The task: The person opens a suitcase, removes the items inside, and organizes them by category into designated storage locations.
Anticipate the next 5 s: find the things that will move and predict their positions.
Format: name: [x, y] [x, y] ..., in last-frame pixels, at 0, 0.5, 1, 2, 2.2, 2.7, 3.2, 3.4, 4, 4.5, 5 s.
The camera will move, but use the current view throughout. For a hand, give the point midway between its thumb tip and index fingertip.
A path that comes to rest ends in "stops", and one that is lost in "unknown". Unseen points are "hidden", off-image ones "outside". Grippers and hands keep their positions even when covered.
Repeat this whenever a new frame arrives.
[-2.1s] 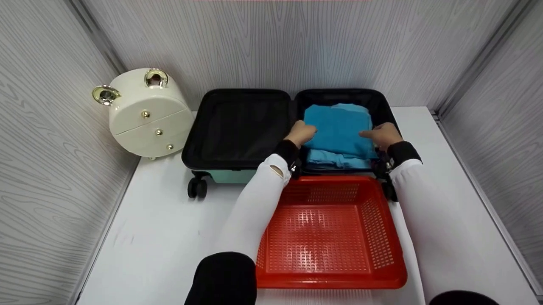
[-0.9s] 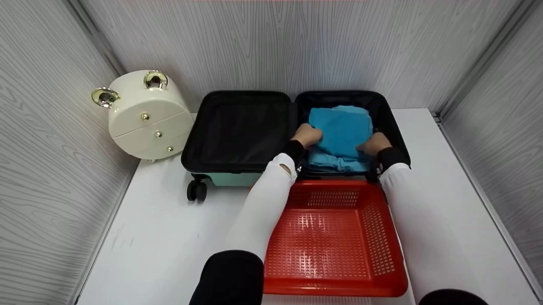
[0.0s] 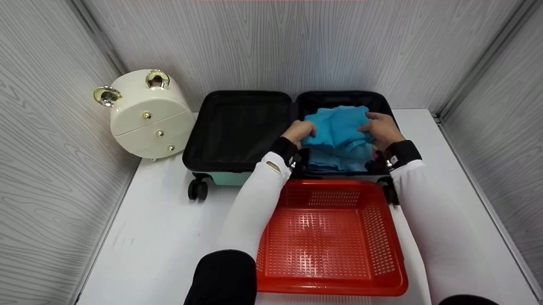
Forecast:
folded teal garment: [338, 128] [341, 127] [341, 147] [338, 137] [339, 131] [328, 174] [322, 232] [317, 238] stops
left hand: [307, 125] [308, 124] [310, 132] [313, 127] [311, 123] [298, 155] [292, 208] [288, 209] [289, 207] [313, 189] [318, 128]
right hand: [358, 117] [358, 114] [362, 134] [355, 123] [355, 117] [350, 159] [334, 210] [331, 219] [334, 218] [333, 189] [359, 127]

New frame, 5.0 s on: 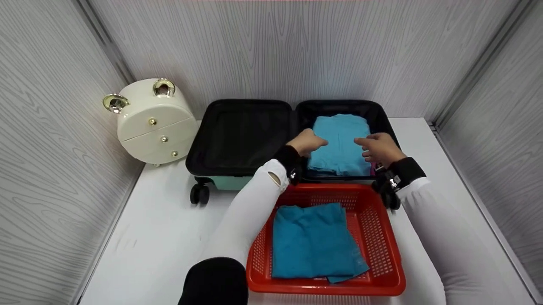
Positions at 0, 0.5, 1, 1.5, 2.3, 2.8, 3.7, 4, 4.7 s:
folded light blue garment: [341, 145] [341, 143] [343, 142] [345, 141] [341, 141] [333, 138] [335, 142] [333, 158] [329, 216]
left hand: [317, 134] [316, 142] [319, 149] [321, 137] [319, 130] [309, 123] [313, 123] [300, 138] [285, 193]
right hand: [356, 134] [364, 142] [359, 150] [365, 144] [344, 145] [349, 147] [362, 129] [359, 145] [354, 200]

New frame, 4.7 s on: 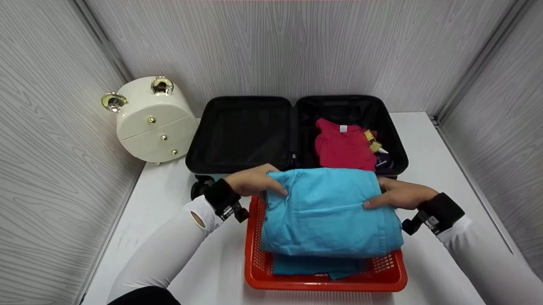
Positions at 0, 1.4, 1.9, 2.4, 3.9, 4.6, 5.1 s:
folded light blue garment: [328, 213] [321, 227] [319, 228] [319, 231] [323, 228] stops
folded pink shirt: [344, 147] [344, 147] [344, 147] [344, 147] [344, 147] [351, 129] [351, 133]
left hand: [284, 190] [277, 199] [290, 197] [299, 198] [333, 144] [328, 143] [322, 142]
right hand: [354, 196] [349, 210] [340, 198] [333, 203] [355, 137] [359, 146] [357, 148]

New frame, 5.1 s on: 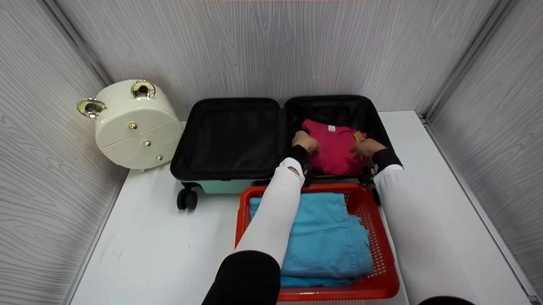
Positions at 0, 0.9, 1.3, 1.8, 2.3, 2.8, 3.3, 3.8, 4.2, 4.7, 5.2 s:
folded pink shirt: [334, 148] [342, 148] [335, 151] [330, 147] [329, 124] [332, 127] [324, 149] [310, 210] [307, 247] stops
left hand: [311, 144] [319, 121] [313, 128] [303, 142] [309, 122] [314, 121] [302, 144] [295, 180] [284, 215] [278, 199] [285, 202]
right hand: [347, 150] [348, 148] [349, 149] [339, 128] [336, 96] [349, 109] [339, 138] [336, 200] [326, 217] [337, 209] [315, 206]

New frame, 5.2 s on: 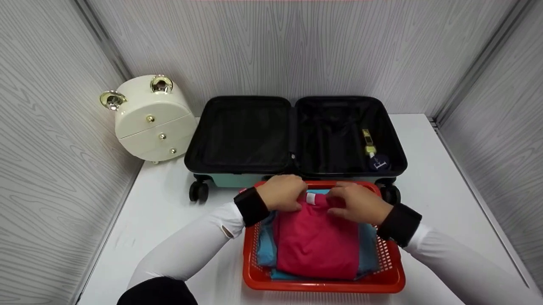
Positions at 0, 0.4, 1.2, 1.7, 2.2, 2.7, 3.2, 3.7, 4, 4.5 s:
red plastic basket: [324, 237] [324, 237] [324, 237] [324, 237] [323, 241] [318, 242] [313, 231] [321, 213] [327, 201] [321, 183]
left hand: [295, 197] [292, 202] [256, 194] [258, 199] [260, 202] [261, 197] [259, 181] [264, 169] [263, 166] [256, 154]
right hand: [324, 201] [324, 206] [355, 185] [361, 188] [364, 197] [359, 202] [358, 194] [372, 182] [378, 176] [380, 158]

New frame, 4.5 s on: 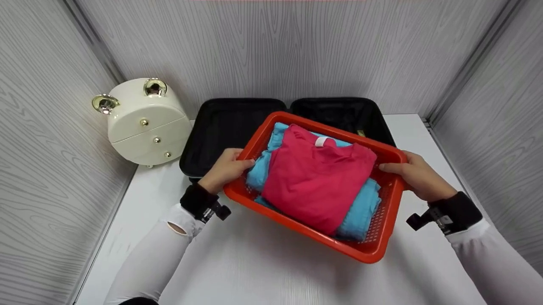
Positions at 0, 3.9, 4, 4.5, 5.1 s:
red plastic basket: [317, 185] [434, 138] stops
left hand: [252, 157] [258, 171] [257, 171] [246, 170] [211, 144]
right hand: [376, 159] [444, 160] [445, 160] [396, 159] [332, 171]

